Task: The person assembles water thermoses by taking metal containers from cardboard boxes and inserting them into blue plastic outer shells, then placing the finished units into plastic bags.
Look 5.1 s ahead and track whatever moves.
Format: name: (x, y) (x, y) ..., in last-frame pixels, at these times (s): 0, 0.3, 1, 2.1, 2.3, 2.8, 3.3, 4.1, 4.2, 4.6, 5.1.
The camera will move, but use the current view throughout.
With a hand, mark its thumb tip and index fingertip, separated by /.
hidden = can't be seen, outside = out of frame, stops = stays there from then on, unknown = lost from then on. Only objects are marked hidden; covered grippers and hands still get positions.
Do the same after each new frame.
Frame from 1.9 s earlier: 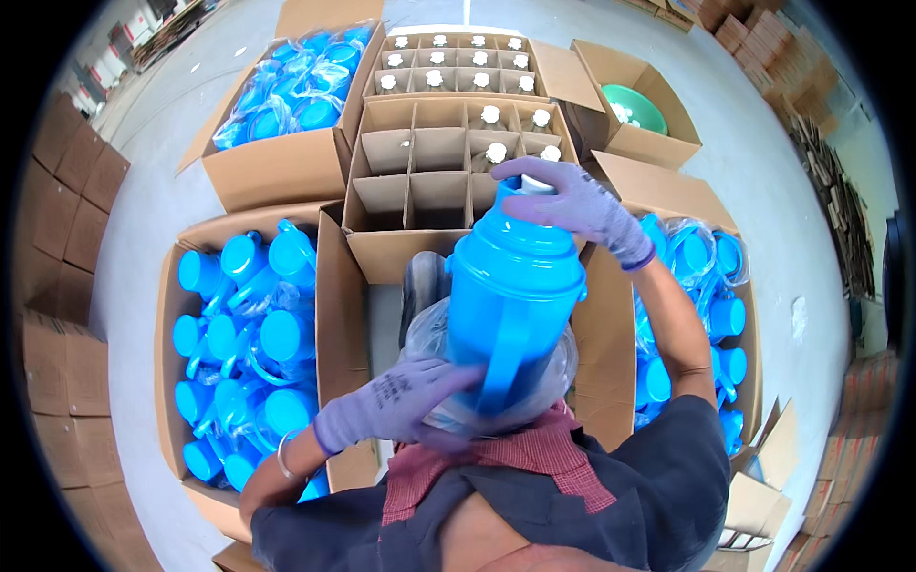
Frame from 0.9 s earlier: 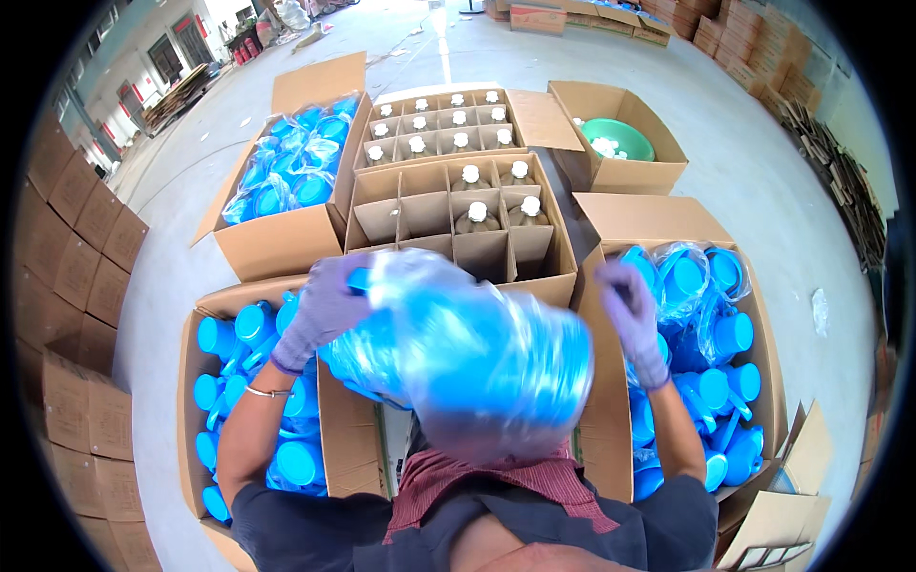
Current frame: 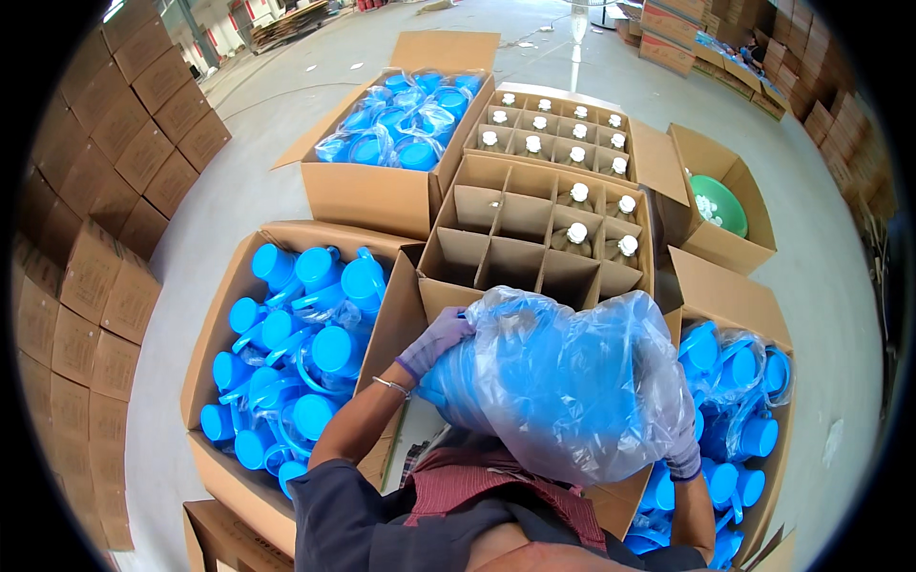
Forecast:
assembled blue thermos: (530, 379) (543, 375) (671, 406) (709, 425) (714, 432) stops
clear plastic bag: (572, 386) (571, 400) (739, 396) hidden hidden hidden hidden hidden hidden hidden hidden
blue thermos shell body: (728, 438) (728, 438) (728, 438) (728, 438) (728, 438) (743, 440) (808, 407) (612, 239) (593, 254) (549, 387) (563, 406)
blue thermos shoulder piece: hidden hidden hidden hidden hidden hidden (841, 407) (656, 195) (636, 207) (585, 320) (612, 341)
blue thermos cup lid: (757, 436) (757, 436) (757, 436) (757, 436) (757, 436) (764, 445) hidden (732, 183) (706, 180) (618, 236) (645, 297)
left hand: (483, 327)/(487, 320) (474, 324)/(467, 307) (635, 353)/(640, 353) (700, 440)/(702, 446) (670, 444)/(681, 410) (644, 442)/(662, 420) (777, 396)/(787, 353) (577, 162)/(569, 137) (561, 169)/(558, 149) (557, 276)/(580, 272) (585, 264)/(601, 260)
right hand: (637, 425)/(652, 372) (625, 420)/(630, 383) (753, 477)/(770, 456) (704, 444)/(722, 416) (734, 412)/(753, 401) (751, 416)/(750, 420) (848, 419)/(850, 402) (776, 321)/(753, 281) (766, 337)/(763, 304) (758, 251)/(764, 173) (661, 303)/(668, 274)

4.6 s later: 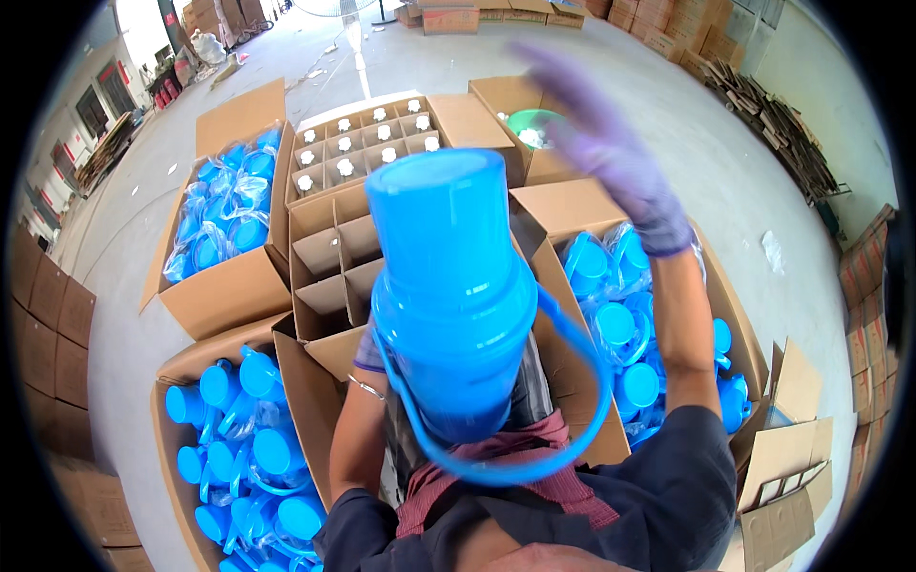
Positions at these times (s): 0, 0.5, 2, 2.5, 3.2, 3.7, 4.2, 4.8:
blue thermos shell body: (461, 379) (485, 385) (453, 389) (444, 385) (426, 363) stops
blue thermos shoulder piece: (452, 305) (484, 310) (424, 294) (411, 287) (350, 263) (357, 266) (357, 273) (356, 241)
blue thermos cup lid: (439, 214) (500, 252) (655, 301) stops
silver thermos liner with white stopper: (415, 235) (415, 235) (415, 235) (415, 235) (412, 237) (415, 240) (411, 236) (437, 169)
left hand: (404, 282)/(423, 267) (419, 259)/(435, 244) (373, 275)/(387, 272) (356, 265)/(376, 256) (360, 282)/(342, 278) (351, 275)/(342, 283) (349, 283)/(340, 292) (337, 246)/(336, 253)
right hand: (548, 160)/(523, 83) (504, 253)/(499, 222) (424, 269)/(420, 233) (425, 259)/(420, 233) (411, 244)/(409, 226) (415, 246)/(415, 222) (413, 247)/(410, 222) (442, 154)/(441, 109)

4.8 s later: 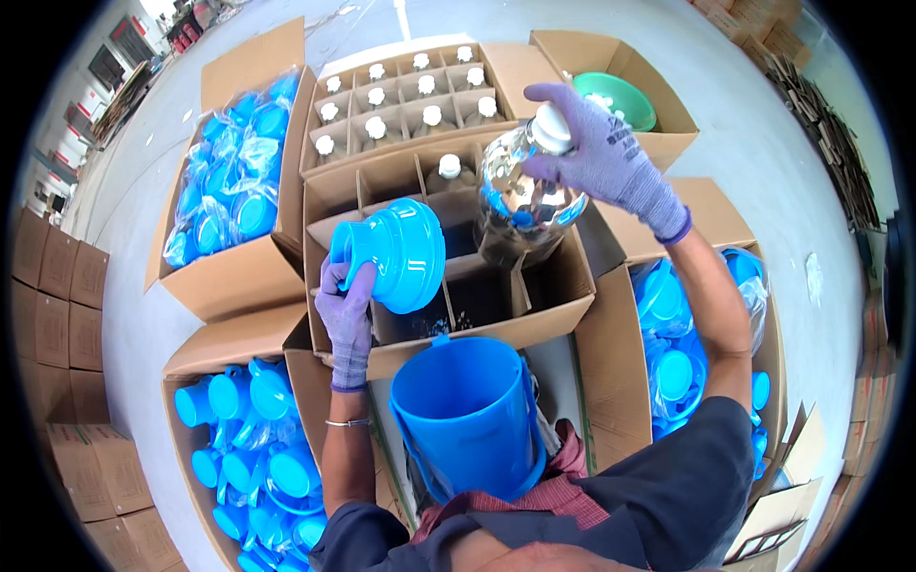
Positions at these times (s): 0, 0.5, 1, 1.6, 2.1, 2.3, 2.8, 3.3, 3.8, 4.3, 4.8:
blue thermos shell body: (467, 418) (467, 418) (467, 418) (467, 418) (467, 418) (467, 418) (467, 418) (467, 418) (467, 418) (483, 443) (517, 472)
blue thermos shoulder piece: (391, 256) (508, 132) (544, 187) (523, 153) (515, 180) (511, 171) (415, 45) (418, 226) (460, 334) (459, 356) (573, 394)
silver thermos liner with white stopper: (527, 193) (524, 227) (525, 189) (518, 238) (512, 196) (516, 234) (446, 201) (442, 344) (449, 286) (446, 314) (609, 364)
left hand: (365, 263)/(363, 269) (469, 114)/(437, 71) (545, 219)/(515, 121) (529, 167)/(480, 92) (521, 197)/(458, 118) (507, 204)/(455, 125) (361, 107)/(321, 29) (375, 256)/(358, 199) (400, 337)/(417, 302) (423, 359)/(419, 326) (520, 509)/(516, 480)
right hand: (534, 162)/(539, 87) (554, 162)/(572, 104) (557, 167)/(558, 151) (594, 129)/(546, 131) (587, 140)/(540, 131) (574, 151)/(544, 126) (501, 35)/(465, 32) (487, 209)/(436, 223) (497, 327)/(502, 292) (458, 337)/(438, 298) (590, 370)/(593, 313)

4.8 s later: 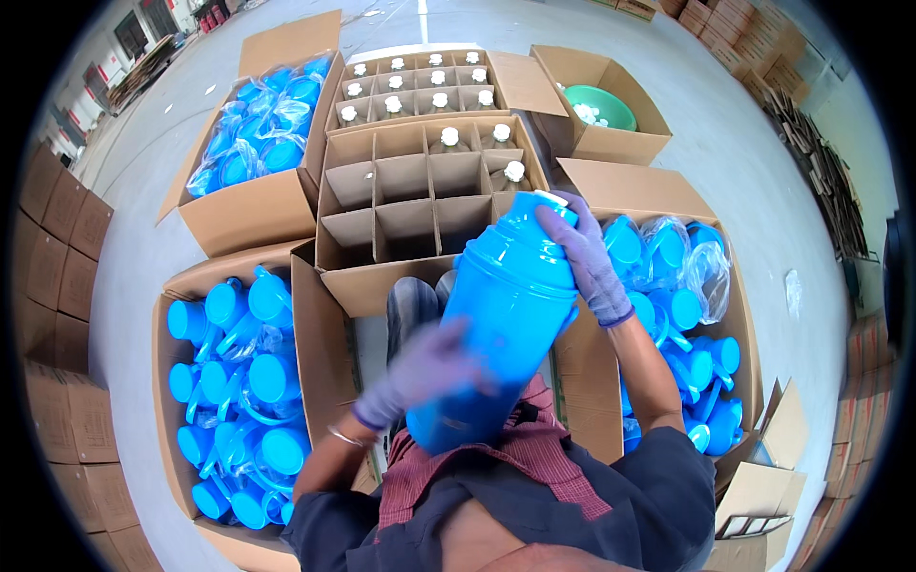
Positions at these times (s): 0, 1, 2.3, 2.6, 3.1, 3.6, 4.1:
blue thermos shell body: (487, 357) (495, 355) (475, 388) (466, 389) (461, 316) (470, 338) (471, 299)
blue thermos shoulder piece: (530, 243) (539, 266) (484, 284) (452, 268) (373, 359) (364, 363) (456, 418)
silver thermos liner with white stopper: (550, 200) (557, 215) (488, 237) (450, 221) hidden hidden hidden
left hand: (487, 353)/(484, 343) (535, 386)/(528, 377) (470, 385)/(508, 362) (498, 371)/(520, 356) (372, 303)/(375, 308) (381, 319)/(384, 318) (419, 362)/(422, 359)
right hand: (539, 216)/(546, 200) (535, 243)/(529, 199) (467, 274)/(450, 223) (459, 260)/(451, 205) (564, 317)/(546, 297) (540, 322)/(545, 316) (689, 262)/(701, 260)

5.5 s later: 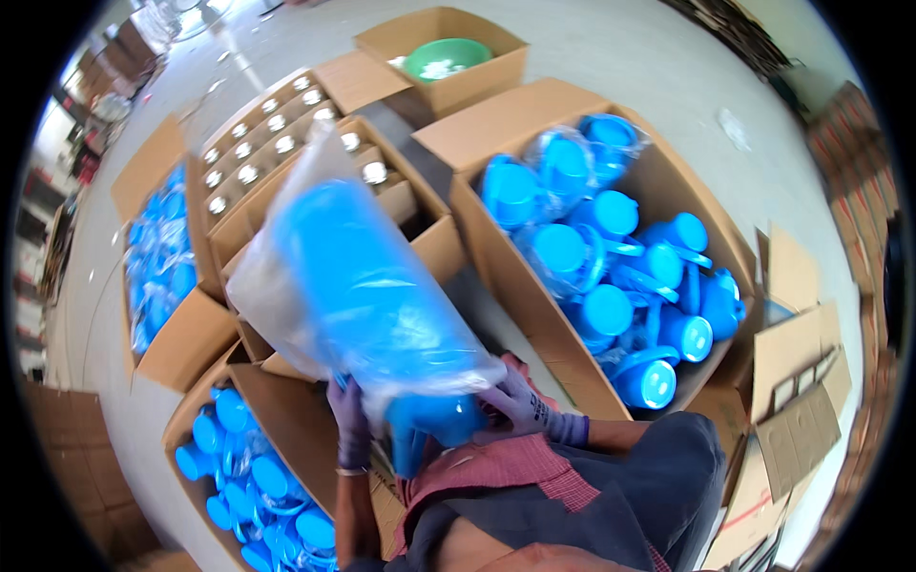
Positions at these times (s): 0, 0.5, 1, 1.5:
blue thermos shell body: (369, 286) (663, 211) (638, 215) (634, 212)
blue thermos shoulder piece: (434, 416) (665, 165) (645, 196) (640, 194)
silver thermos liner with white stopper: hidden (671, 165) (652, 194) hidden
clear plastic bag: (351, 286) (685, 193) hidden hidden
left hand: (358, 373)/(358, 357) (633, 251)/(640, 247) (451, 283)/(455, 262) (459, 274)/(461, 256)
right hand: (476, 428)/(468, 381) (661, 188)/(667, 137) (648, 196)/(644, 158) (618, 142)/(624, 128)

